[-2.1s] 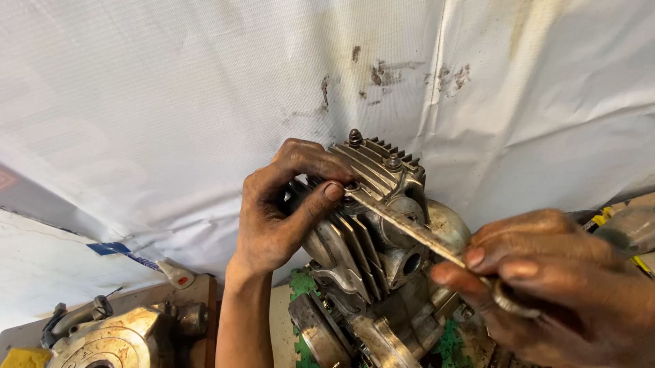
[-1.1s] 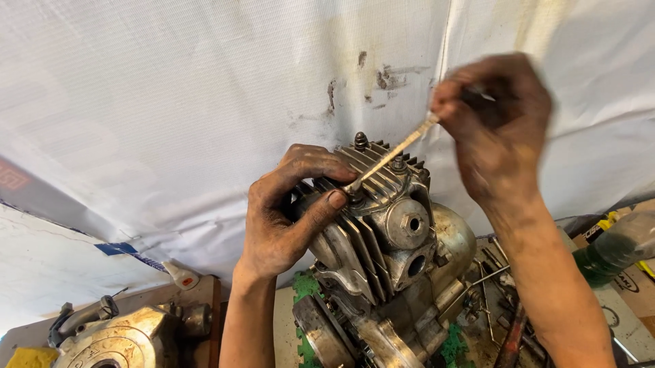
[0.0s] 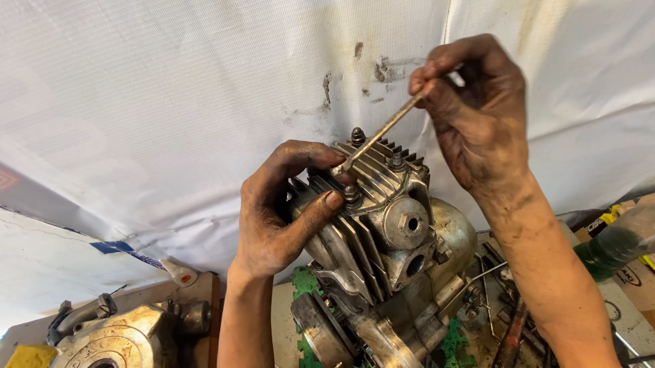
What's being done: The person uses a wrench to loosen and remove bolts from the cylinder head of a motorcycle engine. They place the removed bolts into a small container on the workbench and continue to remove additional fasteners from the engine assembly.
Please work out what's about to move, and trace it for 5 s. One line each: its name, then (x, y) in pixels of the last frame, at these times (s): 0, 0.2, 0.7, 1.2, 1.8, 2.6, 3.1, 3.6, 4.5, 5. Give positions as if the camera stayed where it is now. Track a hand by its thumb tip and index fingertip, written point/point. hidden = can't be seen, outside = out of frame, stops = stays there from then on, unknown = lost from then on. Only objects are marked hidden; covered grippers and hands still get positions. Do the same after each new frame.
metal ring wrench: (395, 119) (432, 157) (437, 217) (390, 132) (461, 193) (454, 232) (497, 353) outside outside outside
left hand: (339, 197)/(336, 163) (338, 197)/(337, 163) (336, 197)/(340, 186) (341, 206)/(339, 173) (353, 207)/(345, 174) (356, 241)/(331, 185) outside/(353, 342) outside outside outside
right hand: (427, 92)/(437, 81) (495, 131)/(526, 125) (492, 255)/(508, 219) (419, 105)/(429, 90) (459, 192)/(469, 183) (377, 249)/(364, 220) outside/(387, 362) unknown

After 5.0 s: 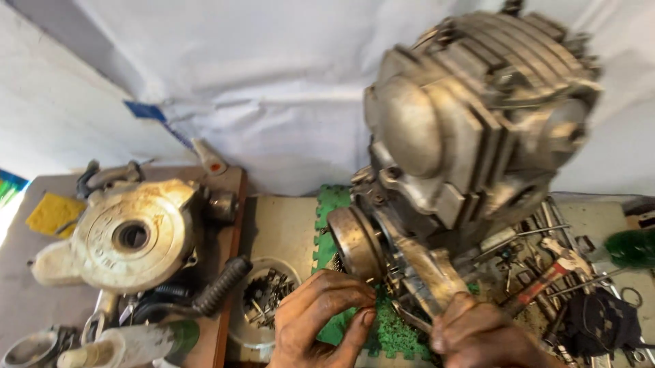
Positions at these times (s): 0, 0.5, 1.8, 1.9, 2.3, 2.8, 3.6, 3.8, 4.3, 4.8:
metal ring wrench: (424, 330) (589, 267) (568, 6) (564, 8) (558, 9) outside (572, 24) outside outside (570, 19)
domed cap nut: (446, 31) (446, 31) (446, 31) (451, 25) (443, 31) (434, 42) (455, 17) (446, 27) (436, 34) (463, 22)
left hand: (371, 309)/(367, 298) (501, 276)/(501, 235) (463, 15)/outside (465, 15)/outside (457, 23)/(457, 9) (466, 32)/(463, 14) (451, 22)/(454, 6) (456, 25)/(455, 10) (462, 19)/(457, 2) (453, 12)/outside
right hand: outside/(458, 367) outside (607, 65)/outside (608, 78)/outside (626, 47)/outside outside (630, 51)/(621, 10) outside outside (630, 54)/(652, 6)

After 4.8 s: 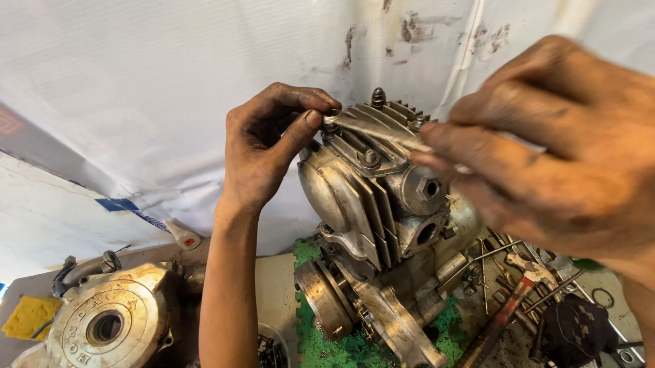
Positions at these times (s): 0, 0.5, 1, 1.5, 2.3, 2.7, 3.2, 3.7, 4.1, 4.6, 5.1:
metal ring wrench: (389, 134) (394, 96) (389, 75) (384, 145) (388, 77) (379, 151) (401, 109) (386, 84) (403, 86) (407, 112) (383, 79)
domed cap nut: (331, 127) (332, 118) (333, 125) (331, 118) (336, 124) (330, 117) (331, 120) (345, 122) (342, 124) stops
left hand: (320, 121)/(323, 108) (328, 131)/(321, 119) (325, 121)/(314, 107) (322, 126)/(320, 116) (324, 119)/(318, 106) (318, 126)/(319, 114) (329, 131)/(320, 121) (341, 131)/(334, 121) (330, 121)/(325, 105) (333, 129)/(330, 115) (339, 126)/(329, 109)
right hand: (437, 156)/(436, 126) (440, 82)/(446, 65) (440, 42)/(447, 27) (421, 158)/(422, 138) (429, 61)/(441, 43) (406, 169)/(411, 154) (453, 98)/(447, 88) (420, 57)/(415, 48) (444, 68)/(456, 49) (458, 102)/(465, 87) (414, 47)/(416, 37)

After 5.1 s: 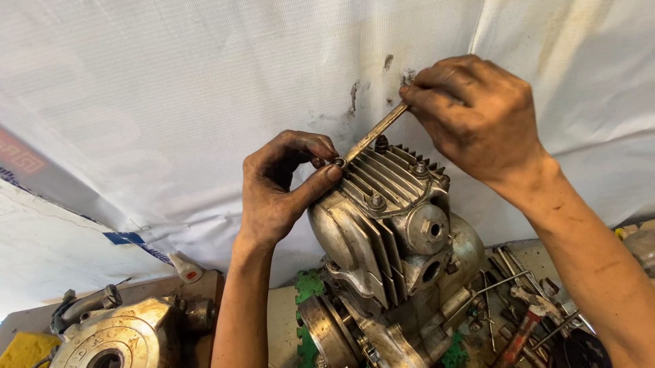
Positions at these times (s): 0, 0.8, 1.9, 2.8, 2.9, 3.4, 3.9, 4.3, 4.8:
metal ring wrench: (379, 129) (411, 170) (387, 132) (400, 159) (396, 149) (378, 136) (401, 180) (366, 216) (384, 198)
left hand: (338, 172)/(329, 156) (344, 163)/(340, 146) (328, 174)/(320, 145) (337, 178)/(331, 137) (339, 180)/(331, 135) (342, 178)/(328, 134) (334, 167)/(321, 120) (337, 168)/(331, 119) (335, 176)/(329, 130)
right hand: (407, 103)/(408, 94) (460, 177)/(462, 162) (429, 113)/(434, 101) (452, 159)/(464, 139) (436, 139)/(446, 124) (405, 118)/(405, 106) (456, 202)/(462, 175) (392, 255)/(384, 236) (426, 227)/(439, 202)

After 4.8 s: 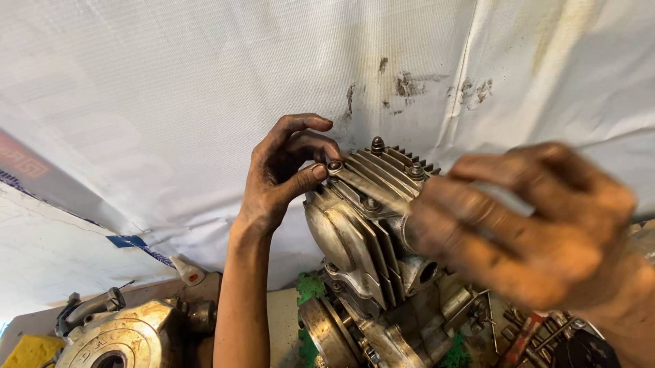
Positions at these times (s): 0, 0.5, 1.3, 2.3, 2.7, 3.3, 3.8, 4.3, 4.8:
metal ring wrench: (377, 193) (383, 139) (391, 152) (402, 166) (379, 136) (386, 143) (343, 212) (391, 149) (370, 128)
left hand: (330, 173)/(324, 127) (335, 177)/(322, 127) (321, 161)/(304, 115) (335, 174)/(325, 123) (337, 175)/(323, 128) (322, 163)/(302, 114) (328, 169)/(325, 125) (334, 176)/(325, 130) (331, 168)/(311, 123)
right hand: (417, 221)/(429, 197) (422, 127)/(424, 113) (443, 162)/(455, 134) (448, 176)/(462, 149) (412, 123)/(412, 108) (427, 140)/(433, 118) (358, 248)/(353, 233) (430, 145)/(437, 127) (393, 112)/(399, 100)

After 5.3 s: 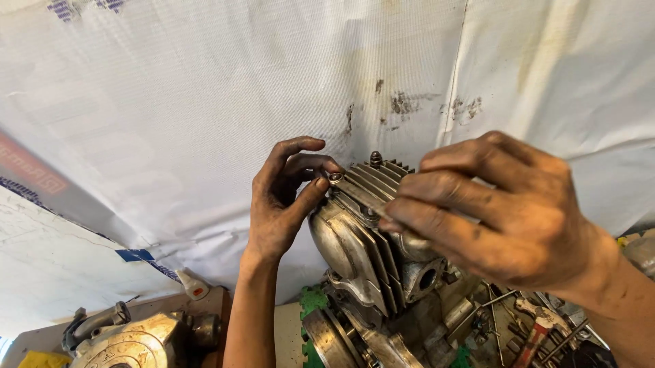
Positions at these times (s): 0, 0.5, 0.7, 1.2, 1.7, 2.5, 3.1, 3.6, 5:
metal ring wrench: (372, 202) (381, 162) (371, 157) (381, 155) (377, 196) (372, 155) (380, 190) (381, 154) (393, 184)
left hand: (329, 181)/(320, 145) (338, 189)/(324, 149) (339, 191)/(323, 149) (329, 179)/(313, 142) (328, 185)/(322, 153) (343, 188)/(328, 150) (332, 181)/(328, 153) (341, 184)/(330, 151) (335, 186)/(330, 154)
right hand: (391, 228)/(398, 204) (414, 153)/(420, 138) (396, 143)/(399, 130) (413, 146)/(420, 128) (409, 214)/(417, 198) (393, 139)/(394, 126) (406, 199)/(415, 187) (411, 144)/(414, 131) (438, 183)/(451, 168)

